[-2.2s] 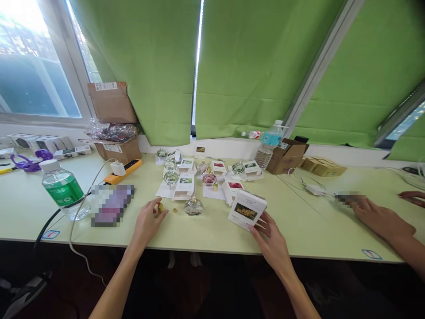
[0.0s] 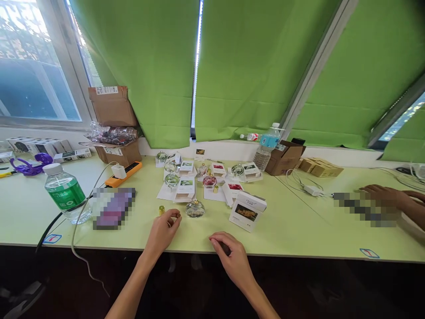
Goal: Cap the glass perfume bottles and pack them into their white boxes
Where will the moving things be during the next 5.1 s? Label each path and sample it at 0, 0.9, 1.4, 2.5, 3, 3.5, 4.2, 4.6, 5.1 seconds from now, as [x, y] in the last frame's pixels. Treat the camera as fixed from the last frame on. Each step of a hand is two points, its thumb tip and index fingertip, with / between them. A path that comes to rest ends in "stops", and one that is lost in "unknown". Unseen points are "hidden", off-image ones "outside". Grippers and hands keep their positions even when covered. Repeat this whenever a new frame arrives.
small gold spray nozzle: [173, 219] [190, 230] [204, 223] [197, 199] [194, 201] [194, 202] hidden hidden hidden
left hand: [179, 217]/[180, 216] [191, 231]/[197, 228] [190, 218]/[188, 207] [194, 215]/[194, 207] stops
right hand: [214, 240]/[210, 244] [192, 228]/[191, 228] [203, 224]/[201, 223] [201, 199]/[197, 195] [199, 202]/[193, 197] [198, 203]/[191, 199] stops

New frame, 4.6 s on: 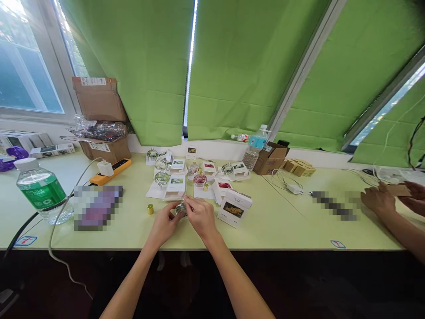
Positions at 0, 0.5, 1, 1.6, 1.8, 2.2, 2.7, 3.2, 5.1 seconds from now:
right hand: [188, 203]/[179, 198] [187, 203]/[179, 198] [188, 202]/[184, 197] [186, 201]/[183, 200] [186, 201]/[183, 200] [186, 202]/[184, 201] [185, 202]/[185, 200] [186, 200]/[184, 197] [191, 209]/[189, 203]

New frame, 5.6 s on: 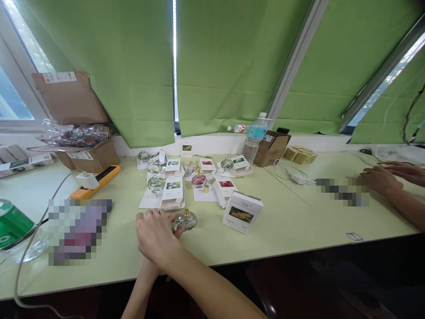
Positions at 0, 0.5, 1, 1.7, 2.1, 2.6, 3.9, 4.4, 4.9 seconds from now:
round clear glass perfume bottle: hidden hidden hidden [181, 223] [180, 224] [184, 224] [206, 229] [218, 233] [226, 241]
gold perfume cap: [154, 215] [165, 206] [177, 195] [185, 209] [186, 212] [187, 212] [202, 214] [213, 219] [224, 227]
right hand: [132, 229]/[127, 225] [121, 231]/[116, 223] [173, 201]/[169, 191] [187, 212]/[183, 206] [187, 215]/[183, 213] [195, 221]/[195, 210] [201, 229]/[201, 214] [215, 236]/[212, 220] [225, 242]/[222, 227]

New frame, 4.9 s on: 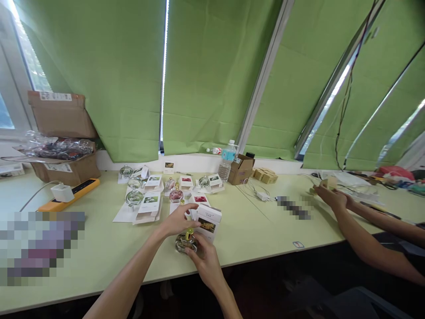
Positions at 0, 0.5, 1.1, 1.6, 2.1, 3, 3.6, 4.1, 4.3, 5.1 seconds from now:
white perfume box with yellow flower picture: [207, 223] [198, 216] [165, 222] stops
round clear glass perfume bottle: [186, 243] [190, 243] [195, 230] stops
gold perfume cap: [189, 234] [194, 233] [200, 221] stops
left hand: [199, 223]/[200, 206] [193, 218]/[195, 209] [160, 222]/[161, 211] [160, 224]/[161, 212] [159, 226]/[161, 212] [149, 232]/[159, 217] [150, 231]/[153, 212] [152, 230]/[154, 211] [153, 229]/[155, 211] [158, 231]/[155, 214]
right hand: [188, 248]/[188, 234] [194, 247]/[194, 233] [200, 234]/[202, 222] [193, 239]/[191, 232] [172, 222]/[175, 208] [171, 229]/[170, 215] [170, 229]/[171, 212] [170, 228]/[177, 208] [171, 227]/[176, 210] [196, 228]/[198, 226]

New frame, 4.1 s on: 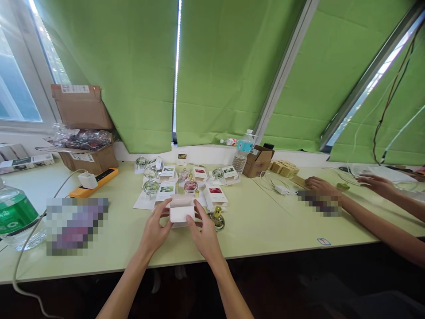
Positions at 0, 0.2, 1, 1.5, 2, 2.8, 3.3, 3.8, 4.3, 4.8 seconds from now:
round clear glass perfume bottle: [216, 221] [216, 221] [214, 220] [212, 199] [182, 202] [184, 206] [182, 205] [181, 205] [184, 203] [182, 199]
gold perfume cap: [218, 212] [218, 212] [218, 213] [227, 195] [194, 196] [186, 198] [186, 201] [185, 201] [191, 200] [191, 198]
left hand: [171, 218]/[172, 200] [172, 217]/[173, 200] [177, 219]/[174, 203] [176, 219]/[179, 210] [175, 219]/[178, 209] [175, 218]/[173, 204] [173, 219]/[174, 204] [173, 219]/[174, 204] [174, 220]/[175, 207] [172, 220]/[178, 211]
right hand: [190, 217]/[195, 198] [190, 216]/[194, 200] [214, 219]/[216, 217] [217, 200]/[218, 199] [189, 203]/[188, 196] [185, 209]/[183, 196] [184, 206]/[186, 207] [184, 207]/[186, 210] [189, 203]/[186, 205] [189, 202]/[190, 194]

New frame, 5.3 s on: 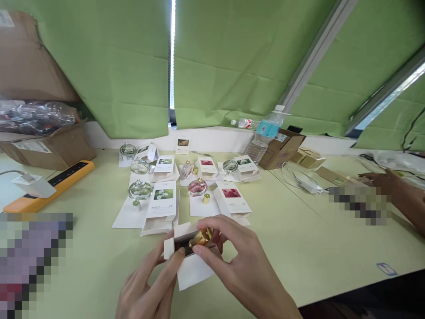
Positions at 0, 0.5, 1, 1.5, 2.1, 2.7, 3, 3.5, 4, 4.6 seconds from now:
white perfume box with yellow flower picture: [191, 254] [189, 252] [189, 254] [189, 256] [197, 252] [198, 257] [198, 259] [197, 256] [195, 252] [195, 253]
gold perfume cap: [203, 237] [195, 236] [195, 236] [192, 242] [194, 241] [196, 244] [197, 249] hidden hidden hidden
left hand: [162, 271]/[181, 253] [163, 267]/[175, 247] [165, 267]/[172, 248] [168, 266]/[168, 241] [170, 265]/[176, 241] [174, 266]/[183, 249] [174, 264]/[175, 242] [175, 263]/[184, 246] [174, 261]/[174, 237] [175, 262]/[182, 240]
right hand: [203, 245]/[200, 233] [201, 242]/[198, 240] [200, 241]/[195, 244] [198, 248]/[188, 249] [223, 241]/[210, 240] [212, 270]/[211, 245] [215, 270]/[212, 249] [217, 252]/[211, 228] [214, 239]/[204, 224] [209, 233]/[201, 235]

